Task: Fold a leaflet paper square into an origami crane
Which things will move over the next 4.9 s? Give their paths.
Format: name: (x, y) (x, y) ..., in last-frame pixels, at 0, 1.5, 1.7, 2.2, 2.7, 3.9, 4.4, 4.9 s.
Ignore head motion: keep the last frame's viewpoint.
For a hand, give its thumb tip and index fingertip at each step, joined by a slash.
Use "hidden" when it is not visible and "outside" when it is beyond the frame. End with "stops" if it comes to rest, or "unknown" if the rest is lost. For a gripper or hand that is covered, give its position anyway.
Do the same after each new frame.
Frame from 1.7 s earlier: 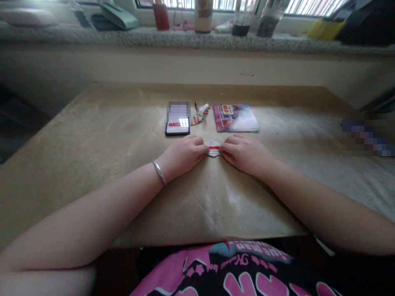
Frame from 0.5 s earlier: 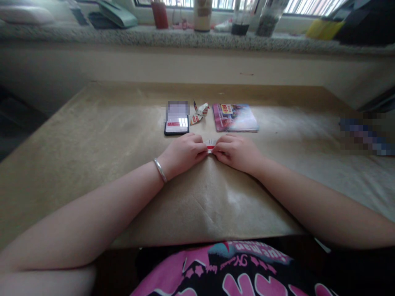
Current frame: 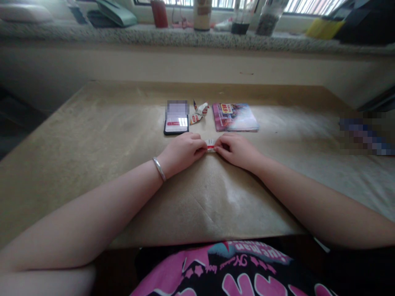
left hand: (206, 150)/(203, 152) (205, 152)/(207, 153) (204, 152)/(207, 153) (203, 152)/(207, 154) (205, 152)/(208, 153) (198, 154)/(200, 157) (198, 151)/(200, 155) (206, 156)/(206, 155)
right hand: (216, 149)/(217, 152) (218, 151)/(216, 154) (219, 151)/(216, 154) (219, 151)/(214, 154) (220, 151)/(213, 155) (227, 152)/(221, 155) stops

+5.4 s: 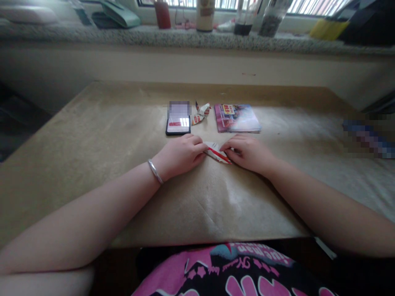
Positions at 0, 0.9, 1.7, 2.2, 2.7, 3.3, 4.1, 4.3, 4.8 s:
left hand: (204, 154)/(206, 152) (215, 168)/(212, 156) (206, 154)/(211, 153) stops
right hand: (228, 152)/(221, 153) (217, 159)/(218, 151) (221, 156)/(220, 154) (222, 156)/(218, 154) (217, 157)/(216, 156) (217, 154)/(215, 156) stops

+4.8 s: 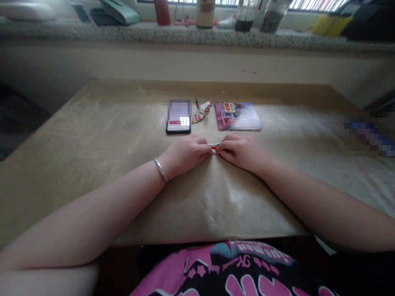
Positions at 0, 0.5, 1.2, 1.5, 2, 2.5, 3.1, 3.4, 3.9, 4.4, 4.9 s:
left hand: (209, 153)/(207, 155) (208, 154)/(210, 155) (207, 153)/(208, 155) (207, 154)/(207, 155) (207, 152)/(209, 154) (208, 156)/(211, 153) (209, 154)/(210, 154) (209, 154)/(210, 154) (208, 156)/(207, 154) (198, 156)/(201, 158) (195, 153)/(196, 159)
right hand: (219, 152)/(217, 153) (218, 152)/(218, 154) (220, 151)/(216, 153) (220, 151)/(216, 154) (221, 151)/(217, 153) (221, 151)/(219, 153) (221, 153)/(218, 154) (222, 152)/(217, 154) (225, 155)/(222, 156) (228, 155)/(225, 156) (232, 154)/(228, 156)

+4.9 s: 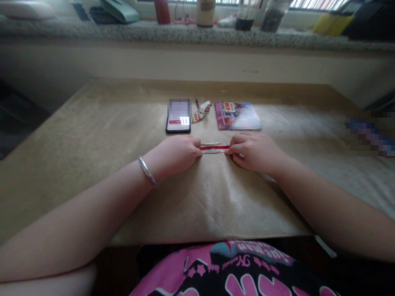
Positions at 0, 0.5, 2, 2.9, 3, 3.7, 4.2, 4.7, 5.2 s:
left hand: (195, 153)/(196, 158) (200, 150)/(204, 144) (208, 148)/(202, 150) (206, 144)/(208, 145) (207, 145)/(208, 145) (209, 147)/(208, 146) (209, 147)/(206, 148) (206, 149)/(207, 147) (207, 148)/(207, 151)
right hand: (232, 154)/(228, 156) (236, 149)/(229, 153) (217, 148)/(216, 150) (216, 143)/(215, 145) (216, 143)/(215, 145) (216, 147)/(216, 146) (215, 147)/(217, 148) (218, 149)/(218, 148) (219, 150)/(219, 151)

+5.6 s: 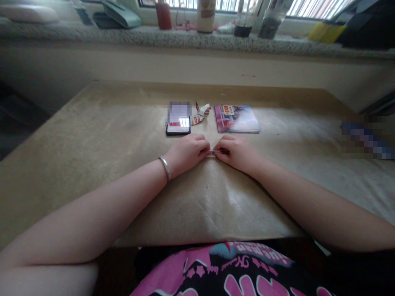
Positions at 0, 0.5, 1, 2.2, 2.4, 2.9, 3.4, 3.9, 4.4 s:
partly folded red and white leaflet paper: (212, 152) (214, 152) (213, 153) (212, 151) (212, 149) (207, 144) (208, 145) (209, 148) (210, 155)
left hand: (209, 152)/(205, 154) (207, 152)/(204, 154) (206, 152)/(203, 155) (202, 151)/(202, 153) (203, 148)/(202, 152) (205, 146)/(204, 139) (203, 149)/(205, 149) (209, 150)/(207, 148) (209, 155)/(208, 155)
right hand: (216, 153)/(216, 154) (225, 152)/(224, 155) (233, 153)/(233, 155) (224, 152)/(223, 152) (222, 148)/(221, 144) (220, 144)/(222, 134) (218, 150)/(212, 141) (216, 146)/(211, 144) (215, 152)/(213, 155)

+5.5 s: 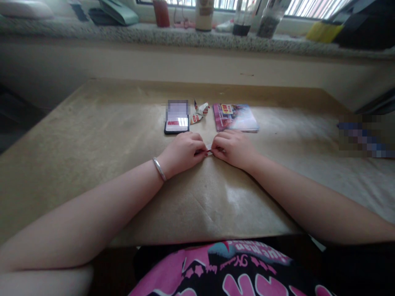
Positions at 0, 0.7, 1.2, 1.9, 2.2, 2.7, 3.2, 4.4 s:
left hand: (206, 153)/(204, 154) (206, 157)/(208, 159) (207, 157)/(212, 153) (209, 158)/(212, 147) (207, 159)/(208, 153) stops
right hand: (213, 149)/(215, 151) (218, 151)/(217, 153) (217, 152)/(214, 150) (216, 149)/(213, 138) (219, 154)/(215, 152) (218, 158)/(217, 157) (220, 153)/(218, 156) (217, 153)/(216, 155)

